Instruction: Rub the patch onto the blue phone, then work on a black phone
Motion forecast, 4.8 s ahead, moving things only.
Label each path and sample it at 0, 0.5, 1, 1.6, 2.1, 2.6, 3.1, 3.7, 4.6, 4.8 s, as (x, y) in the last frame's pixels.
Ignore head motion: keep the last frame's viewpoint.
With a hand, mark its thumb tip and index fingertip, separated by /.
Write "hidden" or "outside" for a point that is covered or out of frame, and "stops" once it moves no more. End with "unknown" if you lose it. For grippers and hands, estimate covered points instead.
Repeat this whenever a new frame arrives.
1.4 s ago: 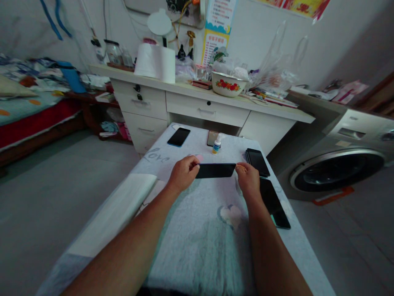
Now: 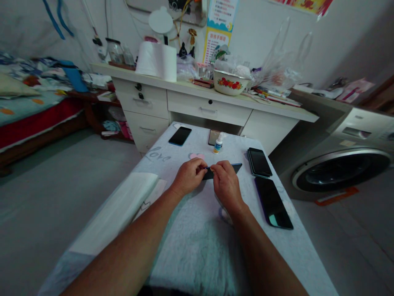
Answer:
dark blue smartphone with black screen: (215, 170) (221, 171) (218, 172) (221, 171) (221, 170) (220, 170) (219, 171) (220, 182) (217, 187) (217, 187)
left hand: (205, 171)/(207, 171) (205, 172)/(207, 171) (205, 172)/(207, 171) (205, 170)/(207, 169) (205, 170)/(207, 169) (205, 169)/(206, 169) (204, 171)/(205, 171) (209, 192)/(209, 186) (208, 206)/(205, 199) (207, 206)/(204, 200)
right hand: (216, 171)/(209, 169) (212, 172)/(204, 169) (230, 168)/(223, 165) (243, 165)/(238, 162) (243, 165)/(241, 164) (241, 172)/(236, 172) (239, 172)/(235, 171) (237, 172)/(233, 171) (229, 172)/(224, 172) (228, 172)/(224, 172)

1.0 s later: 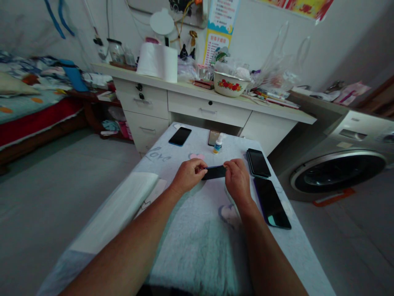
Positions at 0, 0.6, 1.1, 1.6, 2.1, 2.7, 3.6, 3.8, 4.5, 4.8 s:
dark blue smartphone with black screen: (218, 172) (220, 171) (220, 171) (220, 171) (218, 171) (220, 182) (217, 187) stops
left hand: (205, 172)/(207, 171) (205, 171)/(207, 170) (205, 170)/(207, 170) (205, 170)/(206, 170) (204, 171)/(205, 171) (209, 191)/(208, 187) (207, 205)/(205, 199) (207, 206)/(204, 200) (211, 178)/(208, 179) (207, 173)/(205, 175)
right hand: (230, 168)/(223, 165) (242, 165)/(237, 163) (243, 165)/(240, 164) (241, 172)/(235, 172) (238, 172)/(234, 172) (236, 172)/(233, 172) (228, 172)/(223, 172) (228, 172)/(223, 172) (223, 172)/(220, 173) (223, 173)/(221, 173)

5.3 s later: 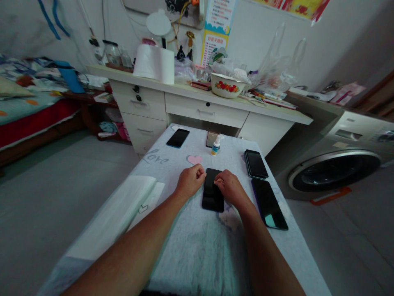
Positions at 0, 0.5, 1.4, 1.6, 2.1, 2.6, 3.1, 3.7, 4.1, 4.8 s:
right hand: (217, 181)/(215, 182) (220, 174)/(218, 175) (214, 179)/(210, 180) (220, 175)/(217, 176) (224, 172)/(221, 173) (218, 170)/(216, 171) (209, 169)/(206, 171) (223, 170)/(221, 171) (222, 170)/(220, 171) (210, 168)/(207, 170)

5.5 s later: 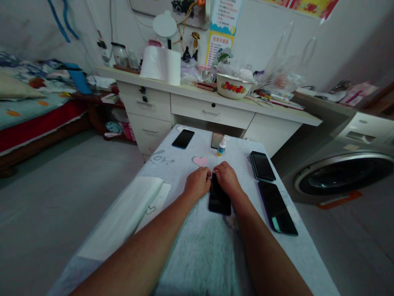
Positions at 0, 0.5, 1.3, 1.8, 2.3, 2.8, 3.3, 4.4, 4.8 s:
left hand: (207, 179)/(210, 177) (205, 176)/(211, 171) (209, 182)/(213, 174) (209, 183)/(213, 173) (208, 183)/(212, 172) (207, 182)/(212, 171) (207, 182)/(212, 168) (207, 181)/(210, 165) (208, 182)/(212, 170)
right hand: (216, 171)/(213, 172) (215, 179)/(210, 181) (227, 172)/(224, 174) (228, 172)/(225, 173) (224, 172)/(222, 173) (228, 173)/(225, 174) (220, 172)/(218, 173) (214, 172)/(211, 173) (221, 172)/(218, 174)

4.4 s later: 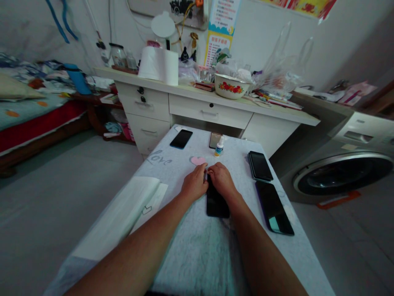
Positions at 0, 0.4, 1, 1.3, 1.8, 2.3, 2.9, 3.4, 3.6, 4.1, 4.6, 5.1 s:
left hand: (204, 181)/(207, 165) (204, 181)/(209, 170) (205, 179)/(209, 174) (205, 179)/(209, 174) (205, 179)/(209, 173) (205, 179)/(210, 173) (203, 180)/(208, 176) (205, 179)/(208, 177) (204, 179)/(208, 178) (205, 180)/(209, 176) (206, 179)/(208, 177) (206, 179)/(208, 174)
right hand: (211, 171)/(208, 173) (218, 172)/(215, 173) (224, 172)/(223, 173) (225, 176)/(223, 176) (224, 176)/(224, 176) (224, 173)/(222, 175) (223, 176)/(222, 177) (216, 171)/(213, 173) (213, 171)/(210, 173) (218, 171)/(216, 174) (213, 170)/(211, 173) (217, 171)/(214, 173)

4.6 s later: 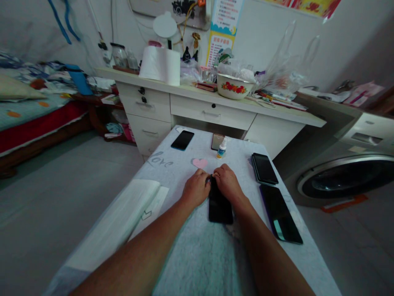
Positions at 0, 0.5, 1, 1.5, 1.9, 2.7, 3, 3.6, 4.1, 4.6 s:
right hand: (216, 173)/(214, 176) (220, 174)/(217, 176) (229, 176)/(227, 178) (220, 174)/(217, 177) (213, 174)/(211, 177) (213, 173)/(210, 177) (218, 173)/(215, 175) (215, 173)/(213, 176) (215, 173)/(213, 176) (228, 175)/(226, 177)

